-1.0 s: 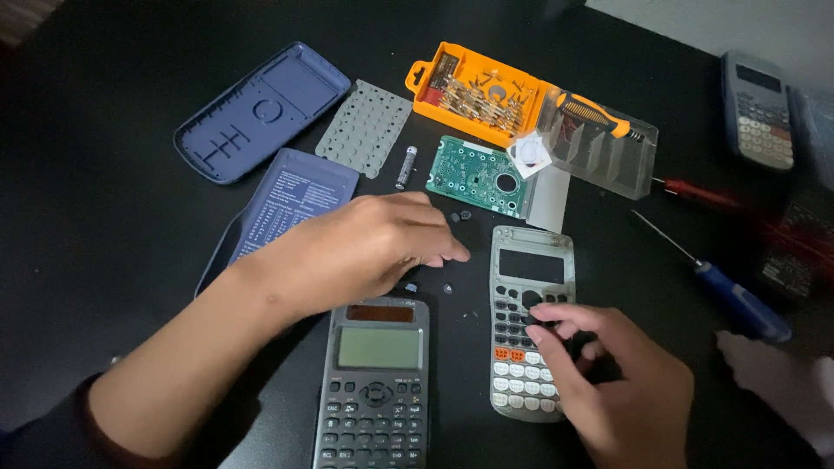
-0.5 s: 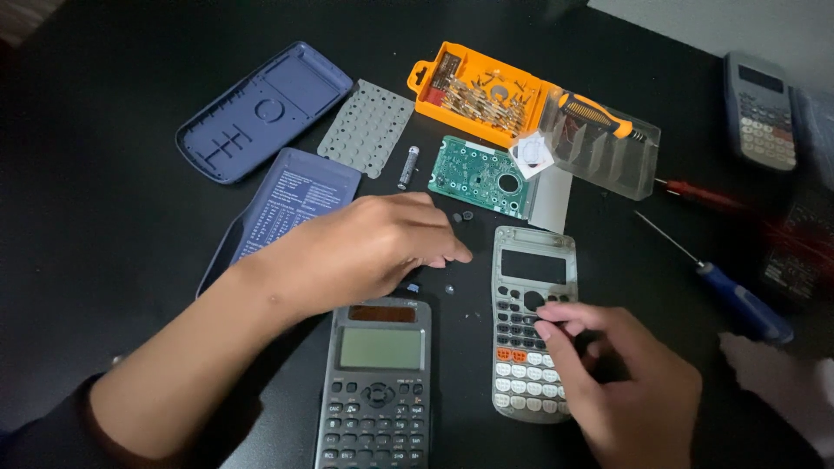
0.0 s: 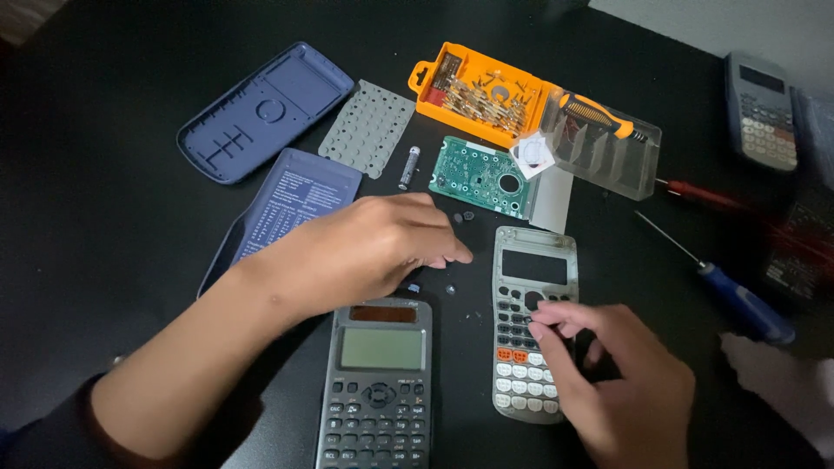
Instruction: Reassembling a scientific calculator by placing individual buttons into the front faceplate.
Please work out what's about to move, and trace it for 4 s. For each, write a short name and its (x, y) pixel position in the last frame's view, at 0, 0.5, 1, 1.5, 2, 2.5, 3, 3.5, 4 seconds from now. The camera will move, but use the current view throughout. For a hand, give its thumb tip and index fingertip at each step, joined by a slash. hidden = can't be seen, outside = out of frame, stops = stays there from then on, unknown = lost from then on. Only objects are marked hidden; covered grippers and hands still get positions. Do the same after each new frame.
small dark calculator button: hidden hidden hidden hidden hidden (441, 263) (441, 263) (450, 266) (623, 326)
left hand: (418, 257)/(466, 260) (420, 256)/(467, 258) (420, 257)/(465, 259) (417, 257)/(464, 258) (417, 256)/(467, 257) (426, 262)/(478, 239) (413, 270)/(464, 226) (428, 266)/(469, 232) (436, 263)/(482, 238)
right hand: (538, 328)/(539, 301) (539, 332)/(544, 292) (538, 331)/(544, 294) (541, 329)/(544, 291) (541, 329)/(542, 289) (557, 328)/(551, 298) (476, 292)/(472, 248) (458, 277)/(464, 247) (624, 339)/(646, 305)

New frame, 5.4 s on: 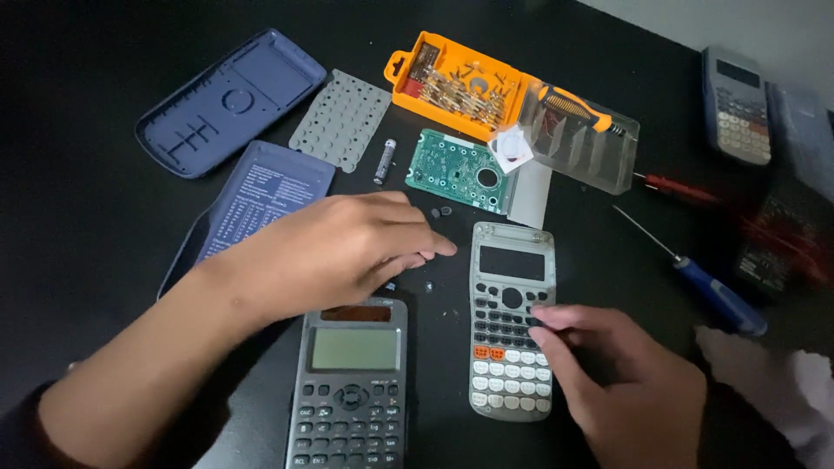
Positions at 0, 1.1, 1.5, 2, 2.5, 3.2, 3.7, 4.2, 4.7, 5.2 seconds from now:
small dark calculator button: hidden hidden hidden hidden hidden hidden (438, 265) (463, 265) (463, 258) (471, 263)
left hand: (418, 262)/(449, 252) (420, 258)/(447, 252) (418, 260)/(455, 253) (398, 254)/(457, 234) (400, 255)/(452, 207) (415, 248)/(445, 226) (414, 250)/(450, 222) (417, 257)/(454, 223) (456, 270)/(476, 198) (466, 269)/(479, 195)
right hand: (543, 332)/(550, 305) (520, 318)/(532, 291) (523, 309)/(530, 287) (450, 289)/(451, 252) (431, 276)/(436, 245) (451, 280)/(447, 248) (447, 284)/(443, 252) (473, 274)/(469, 248) (476, 269)/(476, 248) (473, 272)/(475, 260)

